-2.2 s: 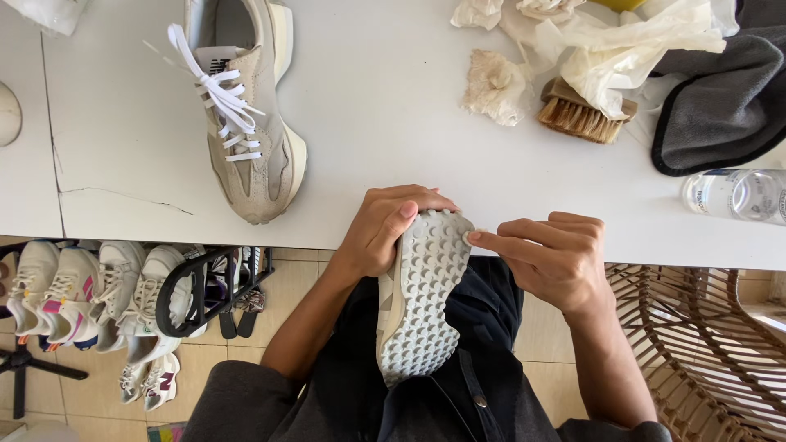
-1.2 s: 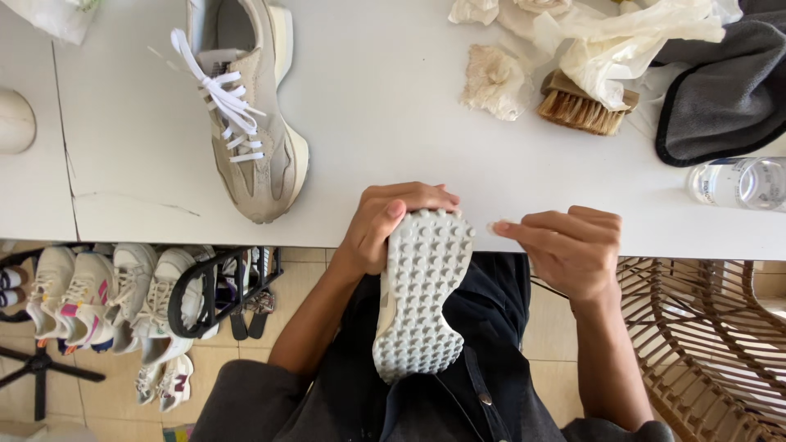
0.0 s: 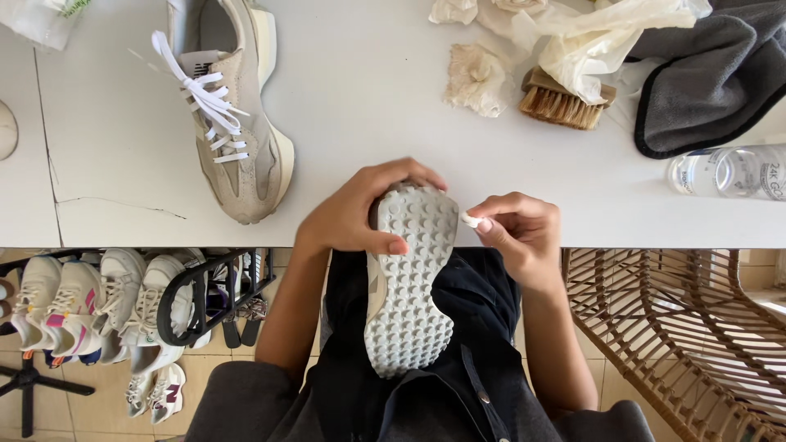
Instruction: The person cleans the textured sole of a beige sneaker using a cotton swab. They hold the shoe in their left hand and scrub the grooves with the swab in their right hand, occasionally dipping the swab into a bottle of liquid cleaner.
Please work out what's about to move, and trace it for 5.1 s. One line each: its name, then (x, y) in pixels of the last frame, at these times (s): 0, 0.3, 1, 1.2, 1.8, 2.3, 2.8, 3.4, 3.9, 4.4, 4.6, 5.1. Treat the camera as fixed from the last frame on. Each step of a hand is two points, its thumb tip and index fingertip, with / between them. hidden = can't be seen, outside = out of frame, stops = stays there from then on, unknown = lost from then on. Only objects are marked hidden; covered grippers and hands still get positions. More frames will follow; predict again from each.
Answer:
beige sneaker with grey studded sole: (409, 280) (416, 282) (403, 296) (400, 301) (395, 299) (395, 291) (395, 291) (393, 291) (394, 292) (393, 291) (391, 289) (394, 285)
cotton-tipped swab with thin metal handle: (472, 220) (467, 208) (442, 216) (437, 219) (433, 211) (438, 216) (434, 224) (442, 208) (429, 206) (418, 225) (416, 225) (422, 236)
left hand: (411, 260)/(445, 186) (427, 253)/(449, 187) (440, 240)/(433, 222) (438, 254)/(433, 213) (429, 230)/(428, 214) (429, 245)/(425, 226) (423, 241)/(423, 230) (425, 220)/(422, 209) (418, 213)/(423, 203) (425, 237)/(419, 220) (425, 248)/(417, 228) (392, 205)/(432, 181)
right hand: (471, 218)/(467, 212) (474, 210)/(465, 202) (454, 213)/(462, 198) (443, 221)/(448, 206) (431, 221)/(432, 218) (439, 214)/(450, 211) (428, 228)/(432, 213) (455, 214)/(450, 202) (454, 206)/(439, 213) (419, 232)/(416, 226) (426, 227)/(414, 232) (424, 235)/(420, 233)

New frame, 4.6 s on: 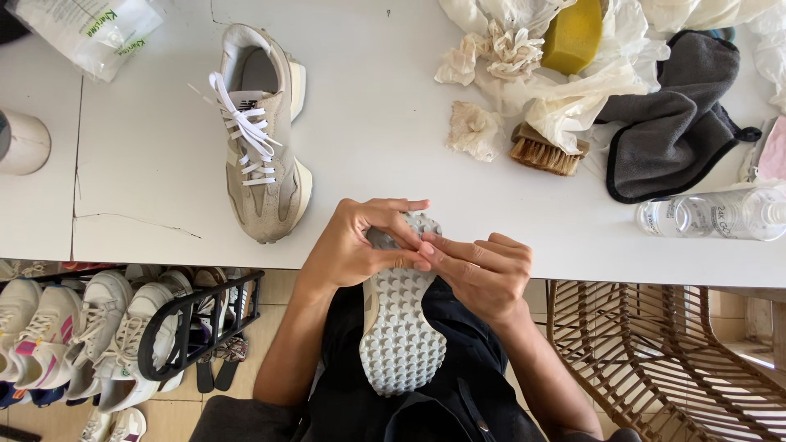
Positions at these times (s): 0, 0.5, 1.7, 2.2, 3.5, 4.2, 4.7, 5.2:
beige sneaker with grey studded sole: (400, 304) (403, 300) (410, 300) (411, 317) (410, 276) (440, 221) (439, 223) (445, 220)
cotton-tipped swab with thin metal handle: (425, 246) (427, 259) (446, 245) (449, 261) (438, 223) (407, 240) (373, 251) (395, 250)
left hand: (432, 268)/(425, 248) (406, 226)/(439, 209) (407, 282)/(440, 213) (394, 264)/(411, 218) (384, 221)/(405, 162) (412, 272)/(392, 170) (415, 258)/(398, 171) (418, 258)/(402, 179)
right hand: (434, 248)/(423, 252) (429, 259)/(426, 256) (441, 249)/(443, 241) (458, 269)/(456, 266) (433, 228)/(437, 217) (418, 233)/(406, 233) (400, 250)/(379, 261) (435, 269)/(404, 259)

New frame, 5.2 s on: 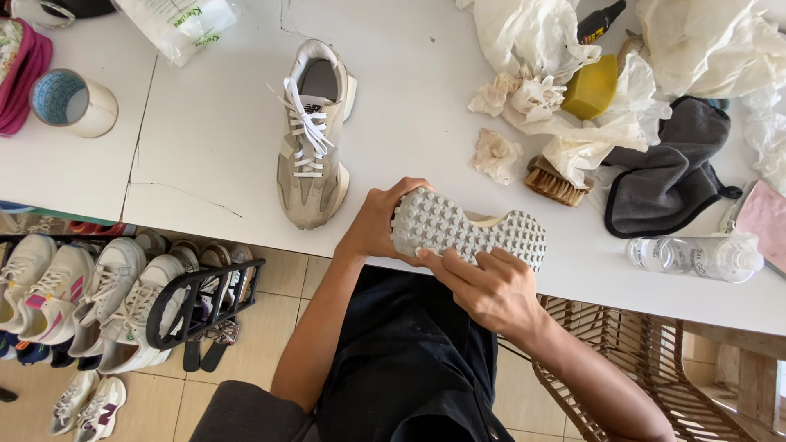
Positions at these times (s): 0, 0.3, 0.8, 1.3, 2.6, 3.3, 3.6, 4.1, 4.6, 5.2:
beige sneaker with grey studded sole: (467, 232) (467, 234) (469, 234) (473, 236) (472, 237) (477, 245) (477, 242) (483, 241) (488, 245) (480, 236)
cotton-tipped swab with thin metal handle: (421, 252) (456, 261) (410, 242) (475, 262) (494, 279) (503, 249) (420, 237) (470, 251) (510, 268) (552, 259)
left hand: (439, 262)/(434, 192) (442, 268)/(434, 193) (442, 268)/(436, 193) (446, 268)/(438, 195) (438, 263)/(427, 186) (444, 279)/(436, 193) (443, 279)/(437, 201) (448, 274)/(442, 201) (452, 276)/(444, 205) (443, 267)/(436, 190)
right hand: (455, 272)/(427, 261) (487, 284)/(462, 271) (435, 248)/(417, 250) (503, 282)/(478, 269) (526, 298)/(499, 286) (525, 254)/(508, 260) (442, 245)/(422, 243) (498, 273)/(477, 258) (542, 285)/(517, 276) (569, 261)/(554, 266)

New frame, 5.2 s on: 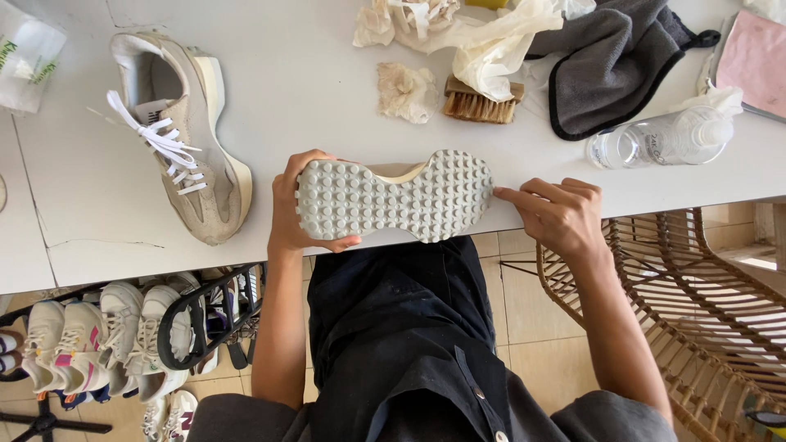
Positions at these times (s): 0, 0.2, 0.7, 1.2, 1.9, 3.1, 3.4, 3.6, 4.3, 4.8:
beige sneaker with grey studded sole: (393, 198) (392, 197) (365, 177) (365, 177) (365, 177) (369, 196) (364, 202) (367, 205) (392, 213) (390, 207)
cotton-tipped swab with thin metal handle: (495, 192) (496, 188) (389, 203) (383, 194) (377, 192) (374, 208) (311, 214) (279, 209) (414, 211) (465, 196)
left hand: (367, 242)/(331, 161) (354, 247)/(312, 140) (390, 210)/(396, 190) (383, 196)/(370, 180) (383, 206)/(377, 186) (351, 251)/(313, 147) (350, 250)/(316, 165) (352, 251)/(320, 170) (367, 251)/(342, 176) (362, 246)/(336, 169)
right hand: (514, 188)/(500, 198) (517, 183)/(503, 193) (402, 202)/(397, 197) (391, 197)/(394, 190) (406, 186)/(394, 195) (386, 202)/(372, 208) (349, 208)/(315, 219) (328, 211)/(281, 211) (451, 221)/(422, 217) (498, 194)/(469, 198)

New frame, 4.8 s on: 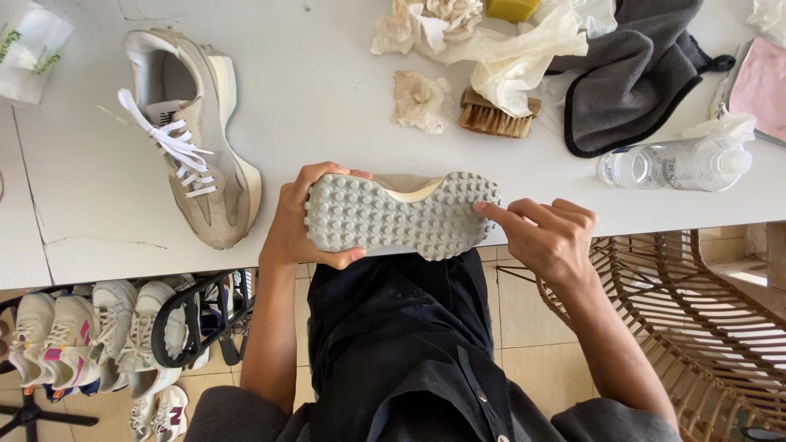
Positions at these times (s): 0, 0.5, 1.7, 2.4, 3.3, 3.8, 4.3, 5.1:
beige sneaker with grey studded sole: (403, 216) (402, 217) (401, 215) (403, 217) (399, 219) (397, 217) (388, 222) (377, 228)
cotton-tipped swab with thin metal handle: (478, 207) (421, 223) (437, 208) (504, 196) (475, 186) (497, 180) (440, 178) (373, 208)
left hand: (373, 254)/(350, 176) (372, 255)/(347, 178) (371, 255)/(346, 178) (368, 257)/(341, 178) (365, 261)/(338, 180) (365, 261)/(336, 180) (360, 257)/(337, 179) (361, 266)/(344, 191)
right hand: (511, 207)/(482, 209) (462, 235)/(424, 229) (474, 208)/(441, 211) (519, 196)/(508, 202) (496, 181)/(483, 194) (505, 176)/(498, 187) (457, 182)/(446, 184) (399, 204)/(379, 215)

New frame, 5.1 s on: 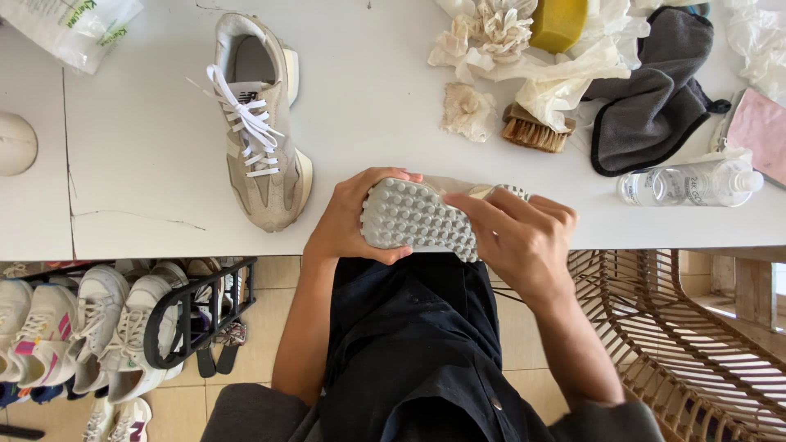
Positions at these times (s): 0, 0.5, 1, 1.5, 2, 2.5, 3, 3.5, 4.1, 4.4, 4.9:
beige sneaker with grey studded sole: (436, 219) (429, 218) (428, 218) (447, 226) (446, 233) (445, 241) (445, 247) (448, 242) (449, 255) (455, 254) (456, 246)
cotton-tipped swab with thin metal handle: (443, 195) (447, 195) (488, 233) (499, 258) (506, 318) (490, 305) (507, 296) (500, 294) (519, 265) (517, 306) (525, 293)
left hand: (416, 254)/(408, 181) (417, 255)/(408, 174) (422, 270)/(387, 174) (460, 273)/(413, 224) (470, 221)/(433, 245) (491, 247)/(448, 272) (472, 255)/(435, 273) (495, 254)/(457, 274) (478, 262)/(441, 282) (503, 266)/(457, 286) (483, 250)/(448, 276)
right hand: (470, 193)/(447, 203) (465, 193)/(451, 199) (494, 234)/(488, 237) (498, 255)/(503, 262) (519, 310)/(511, 321) (505, 296)/(495, 307) (529, 290)/(520, 300) (509, 294)/(495, 305) (545, 262)/(525, 271) (527, 304)/(513, 310) (540, 298)/(525, 303)

